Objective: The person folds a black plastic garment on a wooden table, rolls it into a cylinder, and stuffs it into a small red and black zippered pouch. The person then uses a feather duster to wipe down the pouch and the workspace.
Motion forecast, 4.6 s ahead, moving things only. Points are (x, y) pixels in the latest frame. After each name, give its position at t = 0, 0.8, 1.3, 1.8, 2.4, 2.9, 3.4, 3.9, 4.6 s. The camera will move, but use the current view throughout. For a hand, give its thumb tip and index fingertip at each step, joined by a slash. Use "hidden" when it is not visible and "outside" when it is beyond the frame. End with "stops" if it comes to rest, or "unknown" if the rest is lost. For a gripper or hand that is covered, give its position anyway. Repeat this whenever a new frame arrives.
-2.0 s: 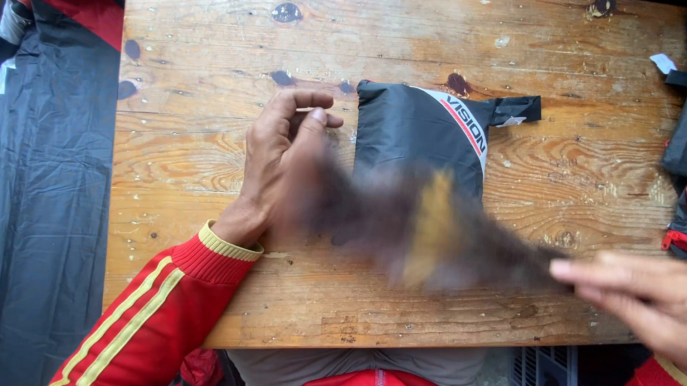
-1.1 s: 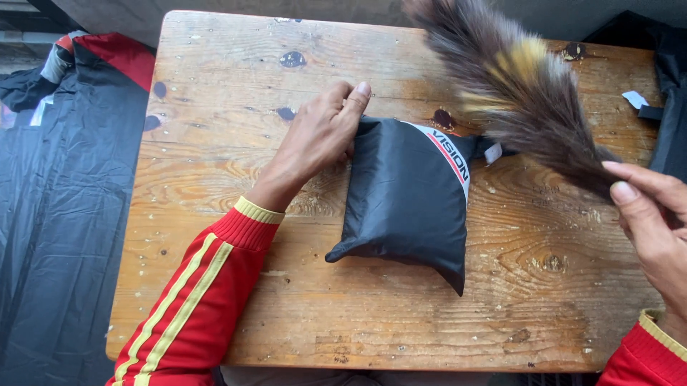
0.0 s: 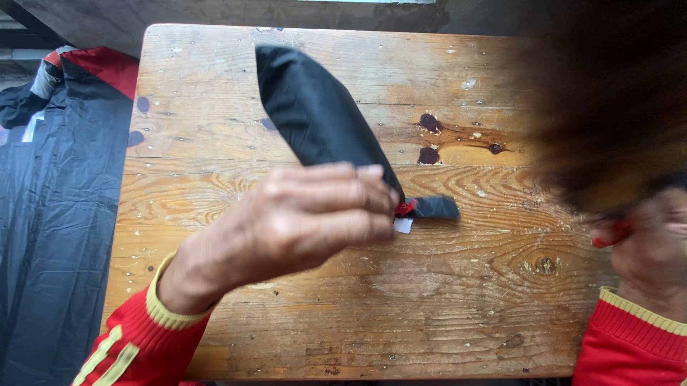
brown and yellow feather duster with red handle: (612, 118) (332, 195) (355, 100) (373, 129) (444, 105) (424, 199) (422, 200) (420, 201) (514, 124)
black VISION pouch with red zipper: (327, 129) (322, 157) (314, 174) (328, 186) (329, 174) (325, 172) (335, 175) (320, 182) (340, 172)
left hand: (382, 231)/(393, 229) (344, 269)/(366, 216) (332, 249)/(357, 236) (350, 269)/(366, 249) (326, 221)/(260, 165) (310, 220)/(281, 167) (323, 229)/(291, 166) (247, 160)/(261, 187) (304, 174)/(289, 125)
right hand: (637, 198)/(619, 223) (461, 186)/(459, 170) (459, 142)/(466, 161) (471, 187)/(480, 202) (533, 172)/(513, 165) (534, 212)/(513, 198) unknown

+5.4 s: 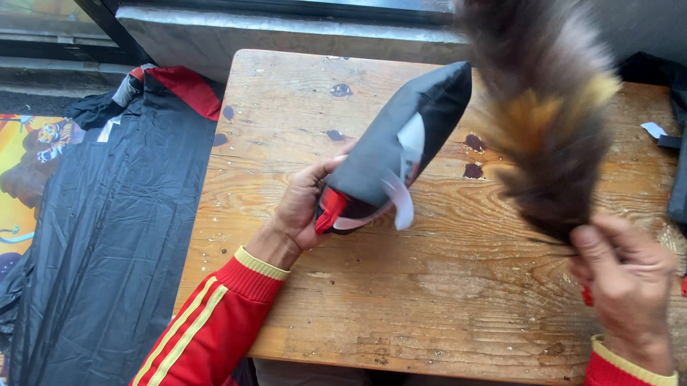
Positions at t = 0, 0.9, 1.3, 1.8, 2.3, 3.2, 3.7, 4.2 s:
brown and yellow feather duster with red handle: (553, 123) (437, 144) (414, 170) (432, 188) (585, 93) (378, 214) (435, 169) (423, 183)
black VISION pouch with red zipper: (397, 145) (339, 145) (327, 133) (312, 123) (386, 143) (394, 165) (389, 179) (386, 197)
left hand: (344, 146)/(356, 126) (362, 189)/(360, 200) (333, 180)/(348, 194) (320, 172)/(352, 170) (354, 172)/(334, 120) (350, 184)/(347, 148) (302, 137)/(348, 146) (339, 153)/(365, 155)
right hand: (574, 235)/(574, 221) (535, 232)/(534, 214) (519, 230)/(519, 208) (534, 257)/(538, 233) (610, 181)/(616, 174) (482, 245)/(490, 256) (528, 214)/(529, 222) (524, 225)/(524, 214)

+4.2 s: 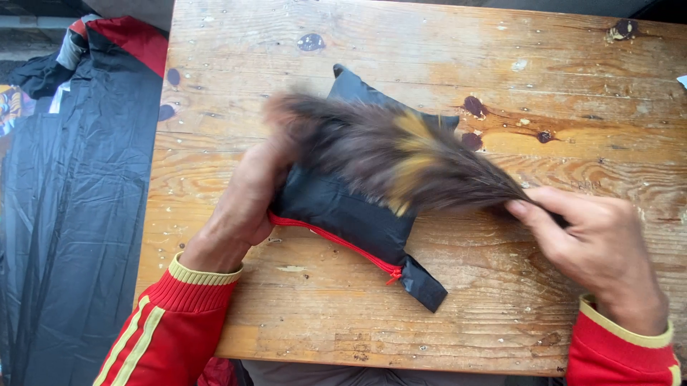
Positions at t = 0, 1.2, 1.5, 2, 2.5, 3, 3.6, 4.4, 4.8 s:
brown and yellow feather duster with red handle: (408, 159) (476, 110) stops
black VISION pouch with red zipper: (360, 182) (417, 246) (413, 237) (413, 237) (386, 192) (382, 195) (391, 204) stops
left hand: (296, 131)/(335, 129) (407, 217)/(413, 186) (396, 198)/(404, 178) (410, 244)/(409, 192) (395, 244)/(394, 163) (379, 201)/(384, 168) (368, 189)/(382, 174) stops
right hand: (524, 207)/(525, 194) (470, 211)/(426, 183) (444, 188)/(427, 178) (459, 190)/(436, 171) (436, 226)/(415, 186) (452, 216)/(413, 191) (447, 210)/(414, 187) stops

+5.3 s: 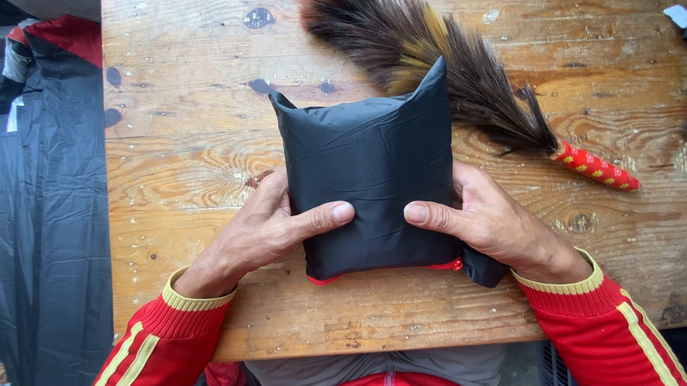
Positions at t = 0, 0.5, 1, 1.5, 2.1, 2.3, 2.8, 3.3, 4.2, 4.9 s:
brown and yellow feather duster with red handle: (453, 73) (453, 73) (453, 73) (453, 73) (453, 73) (453, 73) (453, 73) (453, 73) (591, 100) (673, 221)
black VISION pouch with red zipper: (370, 184) (559, 331) outside outside outside outside outside outside hidden hidden
left hand: (349, 213)/(356, 167) outside/(540, 267) outside outside outside outside/(656, 376) (610, 377)/(624, 348) (519, 347)/(531, 326) (202, 321)/(158, 298) (182, 336)/(160, 310)
right hand: (412, 213)/(390, 170) outside/(631, 307) outside outside outside outside outside outside (677, 205)/outside (686, 364)/outside

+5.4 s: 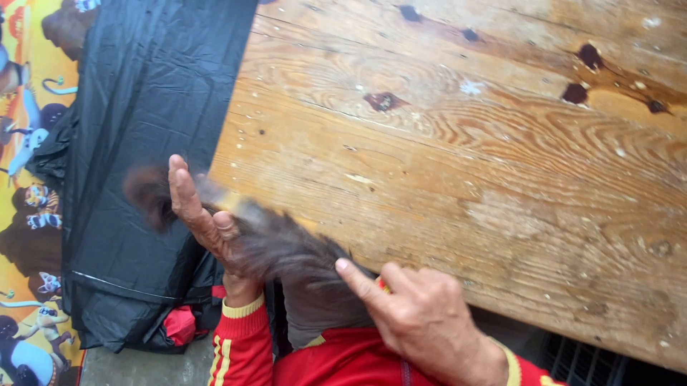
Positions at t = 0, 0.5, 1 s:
brown and yellow feather duster with red handle: (258, 236) (380, 52) (681, 60)
left hand: (223, 216)/(180, 176) (226, 215)/(197, 179) (236, 215)/(216, 184)
right hand: (372, 287)/(350, 258) (441, 171)/(428, 134) (641, 170)/(658, 140)

